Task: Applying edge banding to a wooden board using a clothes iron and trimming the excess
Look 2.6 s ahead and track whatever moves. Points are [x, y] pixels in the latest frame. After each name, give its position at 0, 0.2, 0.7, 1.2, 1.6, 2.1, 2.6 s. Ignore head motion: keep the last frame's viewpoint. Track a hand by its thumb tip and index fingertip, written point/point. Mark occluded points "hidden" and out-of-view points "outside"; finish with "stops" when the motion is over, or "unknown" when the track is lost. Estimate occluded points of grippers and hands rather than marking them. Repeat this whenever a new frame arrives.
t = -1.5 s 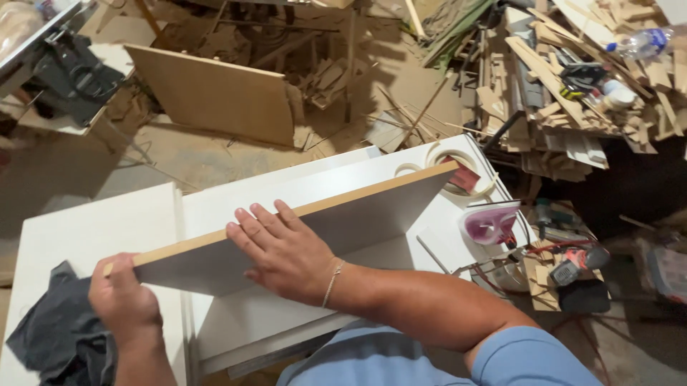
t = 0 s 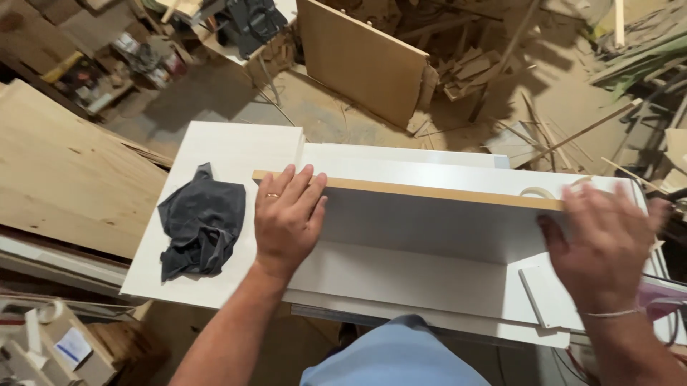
white laminated board with bare wood edge: [435, 218] [410, 211] [360, 198] [358, 191] [360, 195] [400, 216] [441, 226]
left hand: [323, 197]/[324, 176] [300, 193]/[321, 184] [298, 183]/[311, 171] [298, 174]/[298, 178] [263, 166]/[266, 169] [339, 187]/[325, 163] [391, 201]/[372, 181]
right hand: [537, 219]/[566, 190] [432, 206]/[415, 192] [354, 189]/[338, 180] [331, 183]/[316, 175] [424, 189]/[414, 176] [446, 207]/[440, 190] outside

